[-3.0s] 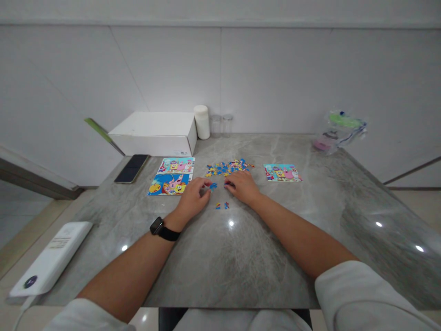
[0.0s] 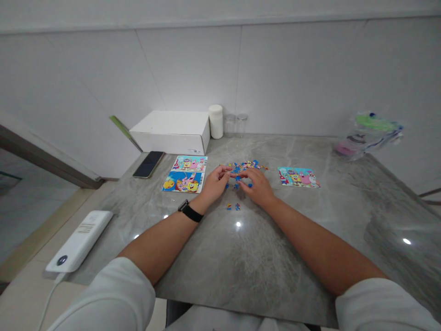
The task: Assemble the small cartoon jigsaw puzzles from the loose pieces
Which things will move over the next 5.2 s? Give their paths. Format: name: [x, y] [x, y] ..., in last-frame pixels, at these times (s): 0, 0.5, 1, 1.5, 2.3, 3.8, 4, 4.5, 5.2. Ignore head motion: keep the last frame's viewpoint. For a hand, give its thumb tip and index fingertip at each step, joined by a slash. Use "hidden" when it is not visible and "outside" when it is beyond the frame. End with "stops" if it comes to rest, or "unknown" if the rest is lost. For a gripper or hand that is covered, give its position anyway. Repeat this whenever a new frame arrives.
blue jigsaw edge piece: [232, 175] [235, 179] [227, 184] [226, 186] hidden [230, 185] stops
left hand: [231, 173]/[232, 170] [233, 178]/[232, 181] [226, 177]/[226, 179] [226, 179]/[224, 183] [227, 184]/[225, 184] [228, 184]/[225, 184] [228, 184]/[225, 184] [228, 184]/[225, 184] [211, 165]/[212, 158]
right hand: [239, 182]/[236, 178] [238, 183]/[234, 177] [237, 186]/[233, 185] [232, 187]/[231, 187] [232, 188]/[230, 188] [237, 190]/[233, 184] [240, 188]/[235, 184] [243, 188]/[236, 183] [244, 184]/[238, 177]

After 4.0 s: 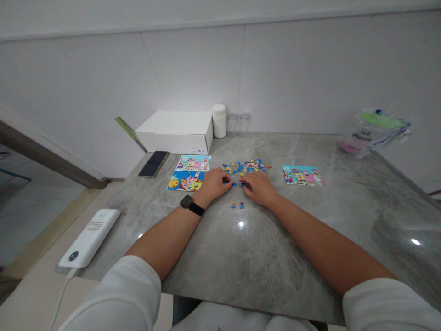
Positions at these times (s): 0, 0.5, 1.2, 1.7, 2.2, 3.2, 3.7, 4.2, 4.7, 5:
left hand: [232, 183]/[228, 183] [232, 182]/[229, 183] [215, 164]/[216, 157] [224, 174]/[226, 167] [224, 174]/[223, 169] [220, 174]/[219, 162] [221, 172]/[221, 167] [219, 170]/[221, 171] [218, 167]/[222, 163] [238, 174]/[241, 167]
right hand: [244, 187]/[239, 183] [247, 186]/[240, 181] [248, 182]/[242, 175] [254, 179]/[245, 166] [252, 179]/[245, 168] [251, 180]/[244, 171] [250, 180]/[244, 172] [250, 180]/[244, 173] [251, 177]/[244, 171] [248, 179]/[246, 179]

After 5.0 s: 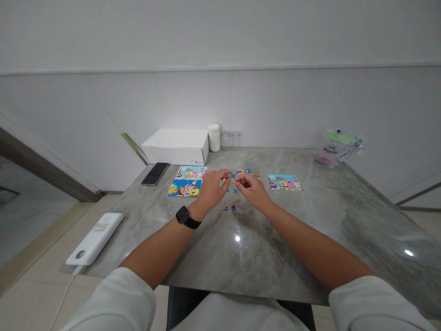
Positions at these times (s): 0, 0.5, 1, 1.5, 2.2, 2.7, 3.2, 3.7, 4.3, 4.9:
yellow patterned jigsaw piece: [233, 180] [240, 200] [239, 205] [238, 204] [253, 203] [250, 209] stops
yellow cartoon jigsaw piece: hidden hidden hidden hidden hidden hidden hidden hidden [243, 177] [262, 190]
left hand: [229, 180]/[231, 174] [234, 200]/[234, 192] [238, 207]/[237, 205] [237, 208]/[237, 203] [223, 198]/[226, 194] [224, 201]/[228, 197] [220, 195]/[223, 193] [222, 198]/[226, 198] stops
right hand: [237, 184]/[236, 183] [243, 203]/[243, 204] [243, 205]/[240, 208] [242, 208]/[238, 200] [257, 205]/[255, 203] [253, 212]/[250, 211] [254, 207]/[251, 208] [266, 190]/[263, 191] [244, 183]/[243, 182] [260, 191]/[262, 191]

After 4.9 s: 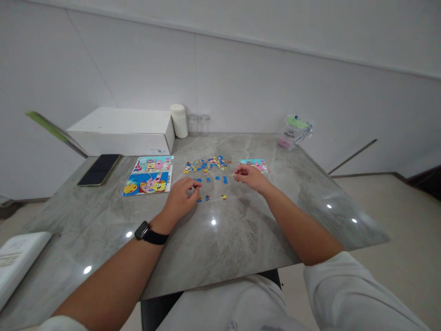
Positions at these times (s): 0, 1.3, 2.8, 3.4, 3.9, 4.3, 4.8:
yellow cartoon jigsaw piece: [234, 177] [228, 195] stops
left hand: [197, 189]/[201, 188] [222, 207]/[227, 203] [223, 206]/[229, 202] [228, 215]/[230, 214] [227, 216]/[224, 217] stops
right hand: [233, 178]/[235, 177] [229, 195]/[227, 195] [229, 197]/[228, 197] [232, 185]/[230, 186] [240, 167]/[238, 166] [230, 162]/[229, 162] [229, 170]/[225, 168]

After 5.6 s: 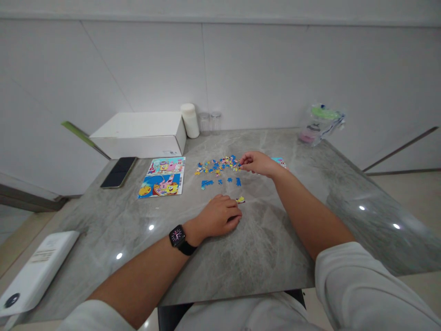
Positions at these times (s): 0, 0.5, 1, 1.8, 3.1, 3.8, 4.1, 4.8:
blue patterned jigsaw piece: [239, 166] [239, 174] [240, 185] stops
left hand: [240, 219]/[240, 220] [239, 214]/[242, 212] [237, 208]/[241, 201] [241, 202]/[241, 192] stops
right hand: [241, 169]/[240, 166] [241, 175]/[239, 175] [244, 188]/[243, 188] [241, 188]/[241, 187] [240, 187]/[241, 186] [241, 183]/[238, 179] stops

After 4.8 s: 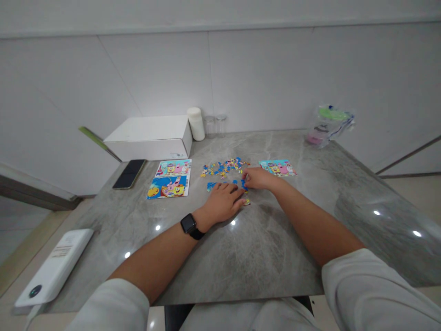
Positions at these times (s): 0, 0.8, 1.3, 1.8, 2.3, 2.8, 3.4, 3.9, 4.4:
bright blue jigsaw piece: hidden hidden hidden hidden [219, 167] [215, 176] [213, 187] [221, 197] [222, 194]
left hand: [246, 202]/[246, 194] [191, 163]/[191, 159] [209, 166]/[210, 165] unknown
right hand: [247, 185]/[243, 180] [249, 163]/[245, 160] [250, 162]/[246, 161] [250, 161]/[247, 161] [250, 162]/[246, 161] [255, 162]/[252, 159] [224, 195]/[220, 188] [224, 196]/[221, 188] [226, 193]/[224, 187]

